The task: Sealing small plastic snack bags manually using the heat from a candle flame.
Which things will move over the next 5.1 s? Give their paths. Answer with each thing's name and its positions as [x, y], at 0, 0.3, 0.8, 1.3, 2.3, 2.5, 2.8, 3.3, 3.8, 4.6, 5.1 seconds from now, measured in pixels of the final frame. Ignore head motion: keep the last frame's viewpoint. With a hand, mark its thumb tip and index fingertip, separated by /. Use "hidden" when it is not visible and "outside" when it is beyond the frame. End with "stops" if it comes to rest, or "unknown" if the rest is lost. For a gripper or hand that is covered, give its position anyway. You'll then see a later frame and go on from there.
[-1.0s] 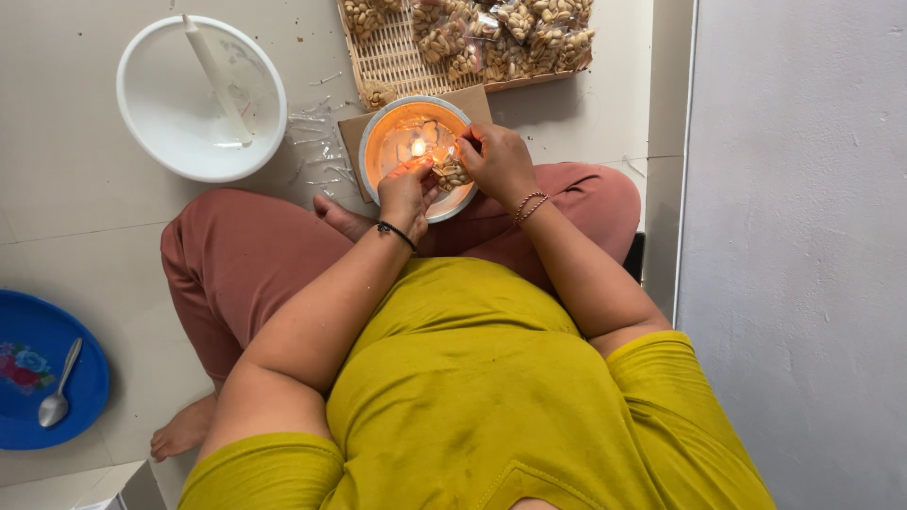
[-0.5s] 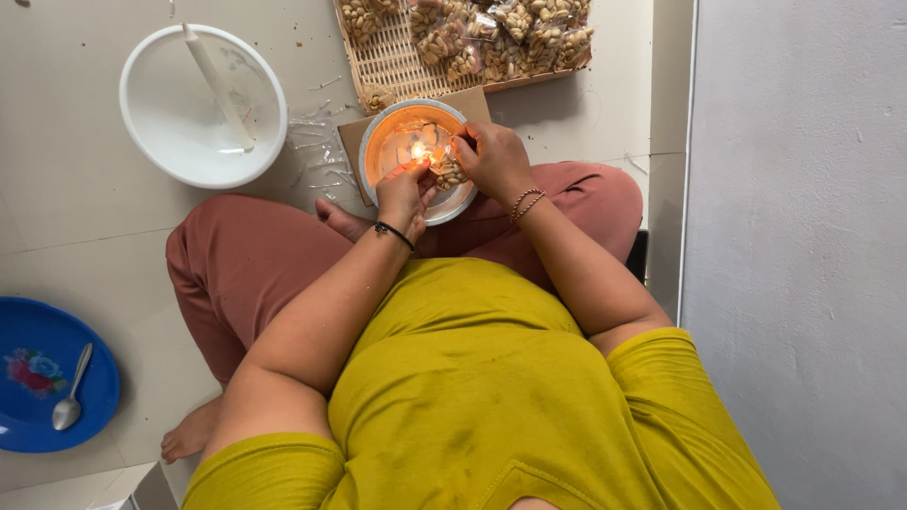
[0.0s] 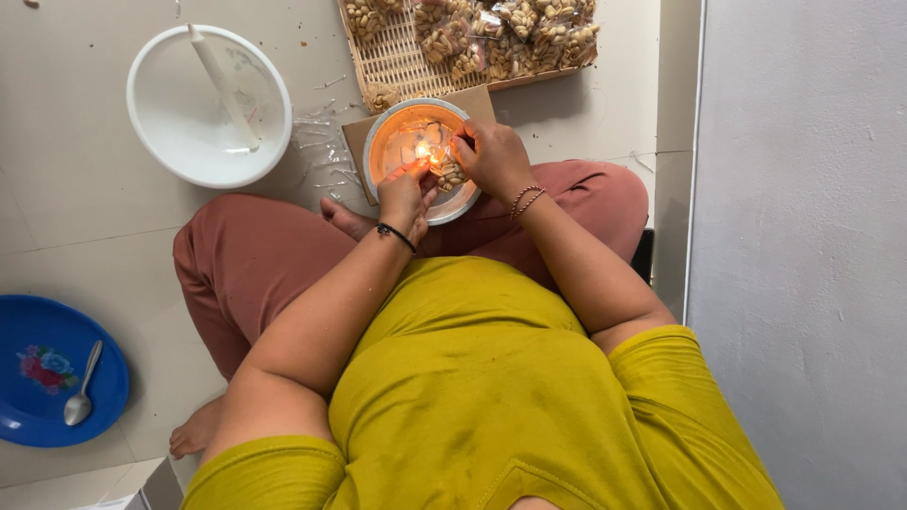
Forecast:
small clear bag of peanuts: [448, 173] [448, 174] [446, 175] [444, 177] [444, 183] [444, 184] [443, 184] [451, 179] [468, 208] [462, 218] [443, 192]
left hand: [422, 160]/[422, 163] [421, 162]/[420, 165] [418, 166]/[419, 167] [419, 170]/[418, 171] [420, 179]/[419, 178] [421, 181]/[419, 179] [421, 183]/[420, 182] [425, 176]/[423, 174] [450, 201]/[448, 195] [446, 207]/[446, 205] [452, 207]/[442, 173]
right hand: [458, 139]/[461, 142] [457, 141]/[462, 145] [457, 142]/[459, 147] [457, 145]/[457, 149] [455, 152]/[453, 136] [455, 153]/[453, 137] [453, 154]/[451, 138] [465, 151]/[468, 138] [476, 185]/[476, 187] [472, 210]/[470, 170] [458, 223]/[459, 190]

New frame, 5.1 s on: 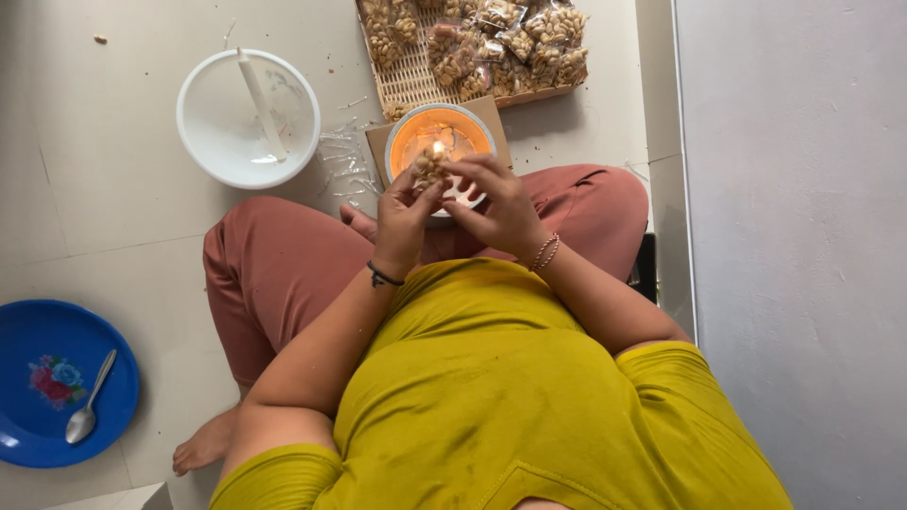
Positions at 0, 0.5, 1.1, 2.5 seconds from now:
small clear bag of peanuts: [429, 170] [440, 183] [441, 187] outside
left hand: [439, 185]/[429, 155] [442, 191]/[436, 173] [443, 190]/[434, 187] [320, 158]/[320, 152]
right hand: [444, 199]/[443, 164] [453, 193]/[455, 182] [447, 198]/[448, 186] outside

